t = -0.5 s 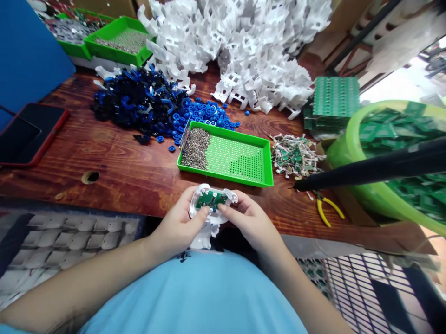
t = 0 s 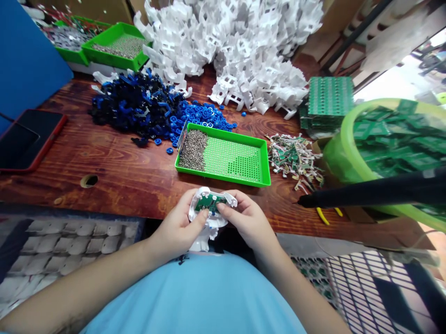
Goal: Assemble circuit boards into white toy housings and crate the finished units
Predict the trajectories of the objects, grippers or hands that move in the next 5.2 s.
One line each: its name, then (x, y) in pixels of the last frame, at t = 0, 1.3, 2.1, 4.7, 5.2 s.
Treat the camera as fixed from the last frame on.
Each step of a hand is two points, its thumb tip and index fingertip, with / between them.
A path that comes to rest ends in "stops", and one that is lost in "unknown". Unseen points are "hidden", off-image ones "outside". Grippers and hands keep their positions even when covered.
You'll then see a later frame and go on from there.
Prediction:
white toy housing with green main board: (208, 216) (126, 210) (151, 205) (211, 206) (212, 205)
small blue plastic button: hidden hidden (154, 213) (211, 214) (210, 214)
narrow green circuit board with ribbon wire: hidden hidden hidden (249, 212) (226, 215)
left hand: (210, 209)/(210, 194) (110, 210)/(113, 187) (146, 229)/(142, 189) (215, 213)/(193, 179) (220, 221)/(224, 206)
right hand: (218, 207)/(221, 204) (150, 156)/(157, 153) (148, 216)/(149, 213) (259, 212)/(250, 210) (239, 213)/(236, 204)

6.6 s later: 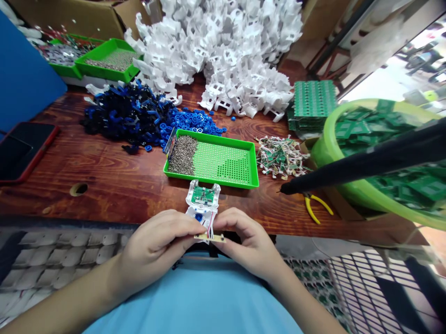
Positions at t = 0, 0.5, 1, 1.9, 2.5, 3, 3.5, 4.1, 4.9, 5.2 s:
narrow green circuit board with ribbon wire: (209, 238) (211, 245) (206, 230) (195, 223) (208, 217) (207, 208) (197, 212) (203, 219) (193, 209) (193, 213)
left hand: (191, 234)/(207, 232) (203, 246)/(202, 248) (201, 235)/(198, 235) (180, 230)/(185, 235) (137, 152)/(126, 150) (127, 154)/(122, 153) (191, 224)/(198, 212) (198, 226)/(207, 212) (191, 209)/(194, 204) (189, 211)/(194, 205)
right hand: (214, 241)/(210, 228) (209, 255)/(206, 228) (209, 238)/(207, 221) (198, 228)/(202, 222) (210, 221)/(213, 211) (214, 217)/(214, 203) (209, 225)/(201, 212) (214, 229)/(208, 218) (197, 228)/(198, 208) (200, 226)/(197, 211)

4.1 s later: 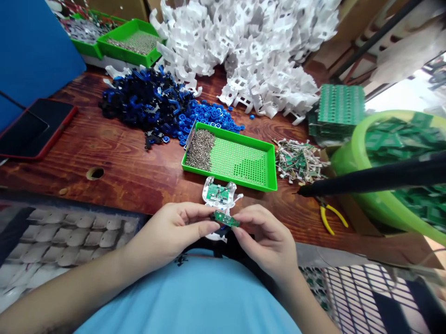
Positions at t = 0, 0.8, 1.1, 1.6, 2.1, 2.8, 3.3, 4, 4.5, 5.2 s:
narrow green circuit board with ribbon wire: (226, 219) (215, 207) (217, 211) (212, 211) (211, 208) (209, 208) (207, 207) (202, 212) (200, 209) (203, 203)
black plastic bracket: (222, 229) (213, 217) (212, 221) (211, 219) (211, 217) (208, 219) (205, 219) (197, 214) (197, 215) (201, 211)
left hand: (222, 226)/(232, 212) (214, 207)/(215, 202) (213, 209)/(216, 203) (207, 212)/(217, 205) (209, 207)/(211, 200) (209, 208)/(211, 198) (209, 209)/(213, 201) (196, 213)/(203, 202) (195, 209)/(203, 200) (202, 201)/(205, 196)
right hand: (236, 230)/(234, 218) (218, 227)/(221, 206) (223, 226)/(223, 211) (225, 226)/(223, 215) (216, 228)/(221, 205) (207, 230)/(219, 202) (205, 232)/(214, 204) (221, 221)/(214, 210) (219, 224)/(209, 209) (220, 209)/(212, 205)

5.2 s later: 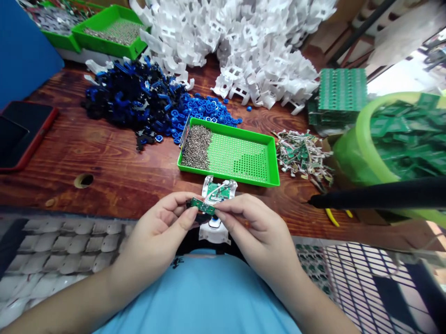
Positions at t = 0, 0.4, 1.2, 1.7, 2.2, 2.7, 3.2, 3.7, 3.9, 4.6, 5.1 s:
narrow green circuit board with ribbon wire: (203, 207) (204, 208) (207, 255) (202, 270) (204, 241) (204, 252) (205, 254) (209, 245) (214, 245) (215, 245) (216, 237)
black plastic bracket: (201, 216) (202, 216) (211, 239) (208, 248) (205, 246) (199, 248) (199, 250) (203, 242) (208, 248) (214, 254) (216, 249)
left hand: (201, 205)/(204, 199) (202, 207)/(204, 201) (192, 256)/(218, 244) (188, 273)/(207, 259) (191, 242)/(210, 226) (186, 257)/(208, 237) (185, 254)/(203, 239) (186, 245)/(209, 227) (191, 245)/(215, 229) (203, 249)/(220, 224) (215, 239)/(214, 217)
right hand: (222, 212)/(213, 209) (224, 217)/(213, 211) (247, 260)/(228, 256) (244, 264)/(223, 266) (211, 247)/(221, 236) (220, 251)/(222, 247) (222, 250)/(217, 247) (236, 243)/(236, 238) (234, 252)/(225, 249) (239, 245)/(237, 230) (222, 256)/(229, 236)

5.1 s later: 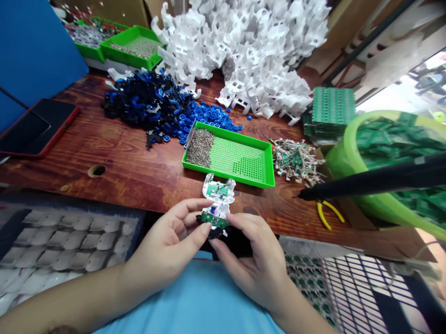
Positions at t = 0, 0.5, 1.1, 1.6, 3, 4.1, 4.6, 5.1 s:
white toy housing with green main board: (217, 201) (217, 201) (216, 207) (217, 209) (218, 229) (220, 224) (237, 222) (223, 216)
narrow green circuit board with ribbon wire: (215, 221) (217, 223) (220, 201) (218, 213) (218, 245) (224, 234) (240, 223) (224, 216)
black plastic bracket: (215, 231) (217, 233) (219, 209) (217, 222) (218, 251) (228, 244) (242, 228) (227, 221)
black electric screwdriver: (376, 180) (376, 180) (376, 180) (376, 180) (376, 180) (376, 180) (389, 160) (318, 114)
left hand: (214, 221)/(214, 204) (218, 223)/(215, 207) (202, 219)/(197, 202) (214, 222)/(212, 208) (221, 248)/(224, 234) (234, 238)/(237, 233) (259, 230)/(251, 217) (237, 211)/(236, 215)
right hand: (219, 241)/(226, 219) (221, 243)/(227, 223) (226, 216)/(226, 198) (225, 227)/(220, 209) (238, 254)/(236, 239) (378, 239)/(439, 240) (350, 156)/(362, 147) (276, 129)/(275, 127)

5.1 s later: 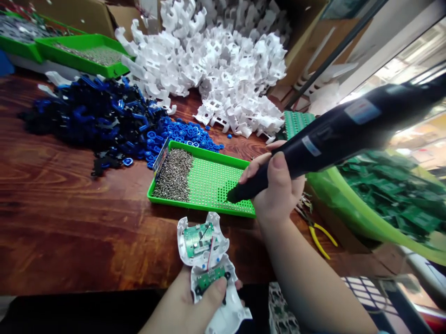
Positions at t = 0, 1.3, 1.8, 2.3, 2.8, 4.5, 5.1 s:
white toy housing with green main board: (209, 269) (211, 275) (214, 277) (213, 278) (208, 273) (209, 270) (209, 270)
black electric screwdriver: (334, 137) (323, 211) (313, 215) (322, 229) (330, 150) (340, 280) (327, 283)
left hand: (231, 271)/(226, 267) (228, 275)/(217, 256) (227, 282)/(219, 255) (229, 283)/(221, 257) (228, 276)/(219, 259) (227, 278)/(223, 253) (231, 281)/(223, 251)

